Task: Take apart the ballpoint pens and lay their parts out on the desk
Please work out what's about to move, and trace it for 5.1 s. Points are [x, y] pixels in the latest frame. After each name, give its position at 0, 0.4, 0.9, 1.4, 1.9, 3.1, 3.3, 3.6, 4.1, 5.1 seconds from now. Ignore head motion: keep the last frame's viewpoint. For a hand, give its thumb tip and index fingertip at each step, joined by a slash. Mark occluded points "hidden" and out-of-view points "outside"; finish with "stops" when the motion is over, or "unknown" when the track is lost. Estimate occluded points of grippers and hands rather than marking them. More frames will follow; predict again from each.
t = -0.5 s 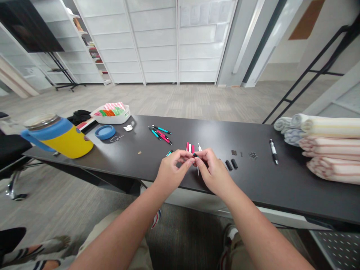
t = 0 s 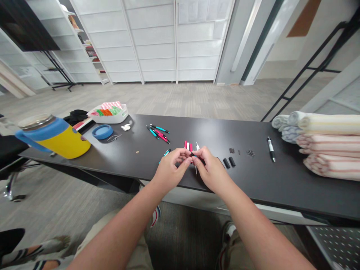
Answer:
teal pen barrel: [193, 154] [194, 155] [201, 157] [200, 155] [195, 152] [156, 147] [156, 148] [155, 147] stops
red pen barrel: [191, 147] [191, 147] [191, 147] [191, 147] [191, 147] [191, 147] [191, 147] [191, 147] [185, 154] [177, 155]
left hand: [190, 159]/[191, 156] [191, 160]/[192, 156] [189, 159]/[191, 154] [191, 161]/[192, 156] [195, 165]/[192, 170] [155, 156]/[150, 164] [156, 158]/[150, 165] [160, 152]/[154, 160] [181, 161]/[185, 155] [178, 162]/[179, 158]
right hand: [193, 158]/[193, 157] [193, 159]/[193, 158] [193, 157]/[193, 153] [193, 157]/[198, 152] [195, 157]/[195, 151] [193, 157]/[190, 155] [191, 159]/[190, 159] [189, 162]/[191, 162] [192, 160]/[192, 159] [188, 152]/[186, 148]

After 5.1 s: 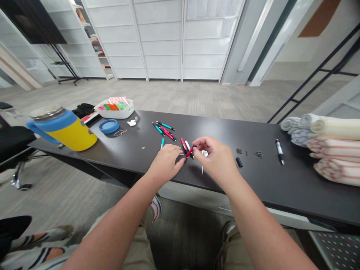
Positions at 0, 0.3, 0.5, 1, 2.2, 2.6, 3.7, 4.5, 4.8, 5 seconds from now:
red pen barrel: [190, 151] [191, 149] [194, 145] [215, 140] [196, 144] stops
white pen barrel: [188, 147] [188, 147] [188, 147] [188, 147] [188, 147] [189, 147] [189, 156] [198, 142] [193, 148] [190, 147]
left hand: [184, 160]/[185, 155] [186, 161]/[187, 155] [189, 161]/[187, 155] [179, 154]/[180, 154] [183, 157]/[182, 155] [182, 157]/[181, 156] [182, 159]/[182, 156] [183, 161]/[184, 155] stops
right hand: [196, 149]/[194, 146] [199, 147]/[194, 144] [204, 144]/[199, 141] [220, 142]/[219, 139] [190, 155]/[193, 154] [194, 154]/[195, 155] [199, 158]/[198, 156] [202, 148]/[201, 145] [196, 155]/[194, 154] [193, 157]/[193, 157]

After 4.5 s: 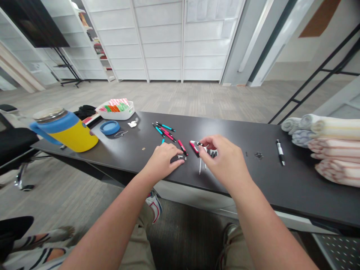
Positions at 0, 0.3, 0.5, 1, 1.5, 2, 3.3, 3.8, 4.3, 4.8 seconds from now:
white pen barrel: [196, 143] [192, 149] [190, 148] [192, 151] stops
left hand: [183, 162]/[184, 155] [186, 161]/[188, 157] [185, 160]/[186, 160] [181, 160]/[181, 160] [181, 159]/[180, 160] [181, 159]/[180, 157] [168, 153]/[173, 153] [159, 147]/[160, 148] [166, 154]/[162, 156] [163, 155]/[161, 153]
right hand: [202, 148]/[200, 146] [195, 156]/[193, 155] [193, 158]/[193, 158] [185, 154]/[186, 151] [184, 154]/[186, 152] [192, 151]/[192, 151] [191, 157]/[190, 155] [213, 144]/[212, 146] [239, 142]/[237, 144] [234, 144]/[232, 147]

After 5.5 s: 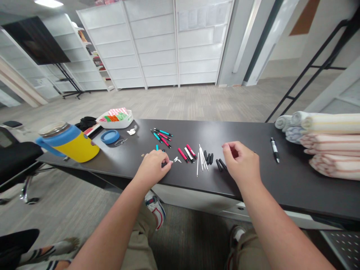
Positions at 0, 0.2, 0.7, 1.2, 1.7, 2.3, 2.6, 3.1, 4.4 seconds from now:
left hand: [170, 162]/[168, 164] [171, 162]/[169, 164] [174, 159]/[172, 163] [181, 163]/[181, 158] [179, 163]/[181, 157] [169, 153]/[168, 151] [161, 151]/[161, 151] [161, 151]/[161, 151] [170, 151]/[171, 153]
right hand: [225, 147]/[224, 150] [224, 147]/[223, 150] [223, 147]/[222, 151] [223, 147]/[222, 151] [222, 147]/[221, 151] [196, 175]/[200, 178] [217, 157]/[218, 163] [274, 155]/[273, 152] [216, 162]/[216, 153]

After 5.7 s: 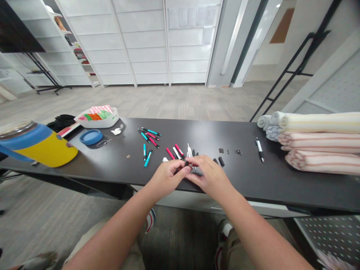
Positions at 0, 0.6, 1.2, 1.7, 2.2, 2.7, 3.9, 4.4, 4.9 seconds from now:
black rubber pen grip: [187, 164] [191, 169] [191, 171] [193, 171] [192, 171] [194, 175] [192, 176] [175, 157] [180, 157]
black inner pen tube: hidden hidden hidden hidden hidden hidden [196, 174] [231, 144] [215, 157]
left hand: [189, 168]/[186, 177] [186, 170]/[189, 169] [192, 176]/[193, 173] [197, 175]/[191, 181] [197, 176]/[191, 177] [197, 179]/[190, 180] [194, 172]/[186, 189] [177, 157]/[182, 165] [185, 160]/[183, 162]
right hand: [186, 173]/[185, 161] [189, 172]/[195, 171] [194, 165]/[198, 175] [196, 165]/[202, 177] [199, 162]/[206, 175] [196, 168]/[202, 182] [202, 165]/[209, 178] [240, 146]/[233, 151] [218, 161]/[220, 161]

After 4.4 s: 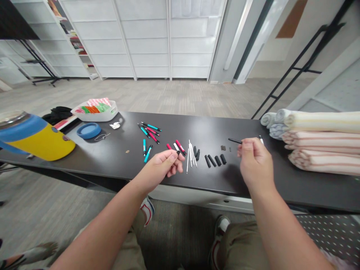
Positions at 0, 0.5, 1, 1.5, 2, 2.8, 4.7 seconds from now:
black rubber pen grip: [177, 153] [181, 153] [183, 155] [195, 171] [232, 158] hidden [229, 159]
black inner pen tube: [235, 141] [218, 154] [210, 168] [207, 161] stops
black rubber pen grip: [198, 154] [198, 154] [198, 154] [198, 154] [198, 154] [199, 155] [178, 157]
left hand: [179, 153]/[183, 161] [187, 156]/[184, 158] [188, 161]/[185, 155] [196, 174]/[190, 167] [193, 166]/[190, 164] [192, 167]/[190, 169] [179, 159]/[178, 164]
right hand: [244, 143]/[237, 148] [221, 158]/[222, 158] [205, 168]/[206, 168] [193, 178]/[192, 165] [233, 162]/[231, 154] [198, 160]/[197, 152] [250, 146]/[243, 154]

